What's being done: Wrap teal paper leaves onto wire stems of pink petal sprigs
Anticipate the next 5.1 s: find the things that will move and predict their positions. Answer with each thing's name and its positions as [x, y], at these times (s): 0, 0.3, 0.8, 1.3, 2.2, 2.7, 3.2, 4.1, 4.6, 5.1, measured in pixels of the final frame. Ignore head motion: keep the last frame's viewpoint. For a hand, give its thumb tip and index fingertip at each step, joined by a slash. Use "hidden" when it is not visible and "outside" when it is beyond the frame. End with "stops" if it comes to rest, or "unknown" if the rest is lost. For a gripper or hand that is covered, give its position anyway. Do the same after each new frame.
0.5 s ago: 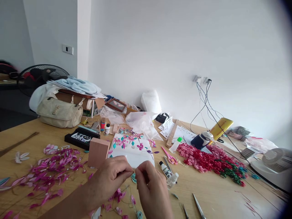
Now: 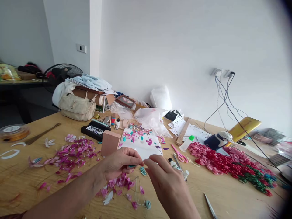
thin wire stem with teal paper leaf: [139, 165] [138, 168] [143, 167] [145, 163] [139, 165] [139, 168] [146, 164] [140, 167] [146, 163] [146, 162]
left hand: [143, 162]/[141, 164] [144, 165]/[139, 166] [145, 166]/[139, 172] [144, 163]/[145, 169] [144, 161]/[140, 164] [145, 163]/[141, 167] [144, 163]/[147, 170] [146, 165]/[141, 168] [145, 163]/[147, 170] [146, 161]/[146, 166]
right hand: [153, 168]/[146, 168] [154, 168]/[143, 170] [153, 169]/[147, 178] [150, 163]/[148, 173] [151, 166]/[146, 167] [152, 168]/[144, 170] [149, 161]/[149, 171] [150, 169]/[143, 172] [150, 162]/[150, 171] [149, 159]/[150, 169]

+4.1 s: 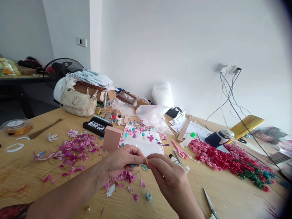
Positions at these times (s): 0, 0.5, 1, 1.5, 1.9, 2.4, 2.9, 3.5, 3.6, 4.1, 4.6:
thin wire stem with teal paper leaf: [142, 162] [148, 159] [148, 158] [145, 154] [142, 157] [142, 157] [146, 156] [147, 158] [147, 158] [145, 159] [144, 148]
left hand: [148, 160]/[143, 163] [147, 159]/[149, 165] [148, 157]/[147, 162] [146, 151]/[143, 156] [147, 152]/[143, 156] [148, 154]/[143, 158] [145, 155]/[147, 160] [148, 156]/[147, 161] [148, 157]/[147, 161] [147, 158]/[144, 160] [147, 147]/[143, 148]
right hand: [152, 164]/[145, 167] [152, 158]/[152, 166] [151, 155]/[152, 164] [154, 154]/[155, 163] [150, 158]/[147, 161] [153, 159]/[145, 163] [150, 156]/[149, 161] [152, 157]/[150, 163] [152, 158]/[150, 163] [151, 155]/[150, 160] [146, 153]/[144, 148]

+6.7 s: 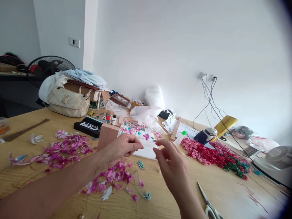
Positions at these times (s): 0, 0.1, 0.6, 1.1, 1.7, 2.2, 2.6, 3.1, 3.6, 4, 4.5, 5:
thin wire stem with teal paper leaf: [142, 148] [143, 148] [143, 153] [146, 153] [143, 155] [146, 153] [144, 152] [142, 155] [147, 153] [146, 153] [143, 152] [143, 157]
left hand: [144, 147]/[142, 151] [144, 146]/[141, 150] [146, 149]/[142, 152] [145, 151]/[146, 158] [145, 153]/[142, 155] [146, 151]/[146, 159] [145, 151]/[143, 154] [145, 152]/[141, 154] [145, 151]/[145, 158] [145, 152]/[146, 156] [146, 151]/[141, 153] [147, 155]/[142, 157]
right hand: [156, 150]/[153, 148] [155, 153]/[151, 152] [153, 155]/[144, 157] [151, 151]/[151, 157] [152, 158]/[143, 156] [150, 153]/[150, 158] [155, 150]/[154, 152] [150, 157]/[142, 155] [149, 152]/[150, 157] [149, 151]/[149, 157] [152, 157]/[147, 153] [152, 157]/[145, 160]

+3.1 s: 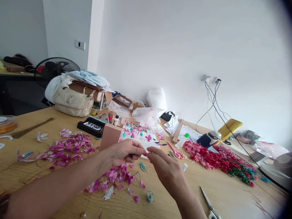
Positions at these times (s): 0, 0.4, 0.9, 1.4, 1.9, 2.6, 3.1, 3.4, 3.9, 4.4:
right hand: [152, 158]/[144, 155] [152, 153]/[152, 158] [152, 152]/[151, 158] [155, 158]/[149, 154] [154, 157]/[148, 161] [153, 157]/[149, 155] [154, 157]/[146, 158] [150, 153]/[152, 160] [153, 159]/[149, 151] [151, 155]/[148, 159]

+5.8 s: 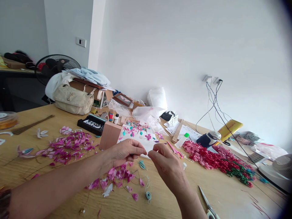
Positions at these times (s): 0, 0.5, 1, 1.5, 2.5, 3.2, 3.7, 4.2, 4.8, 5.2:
right hand: [154, 154]/[149, 158] [152, 152]/[149, 157] [152, 155]/[150, 150] [151, 155]/[146, 157] [150, 155]/[147, 156] [150, 149]/[152, 157] [150, 157]/[147, 155] [152, 152]/[151, 157] [153, 155]/[148, 154] [153, 153]/[151, 159]

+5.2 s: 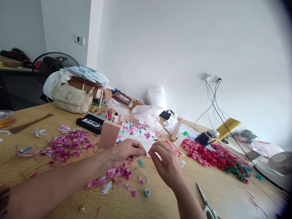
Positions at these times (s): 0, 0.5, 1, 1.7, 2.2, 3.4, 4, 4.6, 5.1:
right hand: [151, 151]/[150, 157] [152, 154]/[148, 150] [151, 151]/[151, 157] [152, 154]/[147, 154] [151, 151]/[152, 156] [152, 154]/[147, 159] [152, 153]/[151, 150] [149, 151]/[148, 157] [151, 154]/[147, 153]

